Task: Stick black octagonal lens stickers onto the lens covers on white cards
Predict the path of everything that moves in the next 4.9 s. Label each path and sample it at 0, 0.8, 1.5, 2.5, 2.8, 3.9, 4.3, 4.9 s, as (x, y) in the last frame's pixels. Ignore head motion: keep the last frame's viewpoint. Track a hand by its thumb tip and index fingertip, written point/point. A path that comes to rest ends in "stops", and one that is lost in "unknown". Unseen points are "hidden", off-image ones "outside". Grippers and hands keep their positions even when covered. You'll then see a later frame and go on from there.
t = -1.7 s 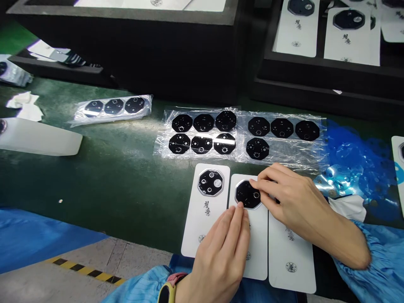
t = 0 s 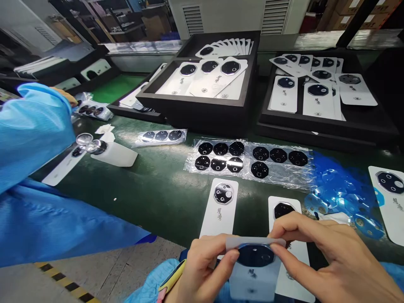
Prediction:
white phone back card: (252, 273) (255, 289) (259, 271) (255, 235) (262, 238) stops
black octagonal lens sticker: (255, 255) (255, 252) (252, 238) (253, 206) (261, 210) (254, 209) stops
black octagonal lens sticker: (259, 170) (259, 170) (259, 170) (258, 169) (258, 168) (227, 208) (230, 199) (231, 196)
left hand: (240, 250)/(253, 257) (241, 236)/(255, 245) (234, 228)/(250, 232) (245, 262)/(257, 250) (255, 268)/(263, 255) (218, 206)/(213, 220) (216, 210)/(218, 211) (218, 217)/(224, 207)
right hand: (272, 237)/(268, 250) (260, 231)/(257, 244) (261, 243)/(243, 210) (255, 173)/(254, 160) (255, 173)/(254, 162) (233, 198)/(225, 193) (233, 191)/(233, 195) (234, 188)/(231, 190)

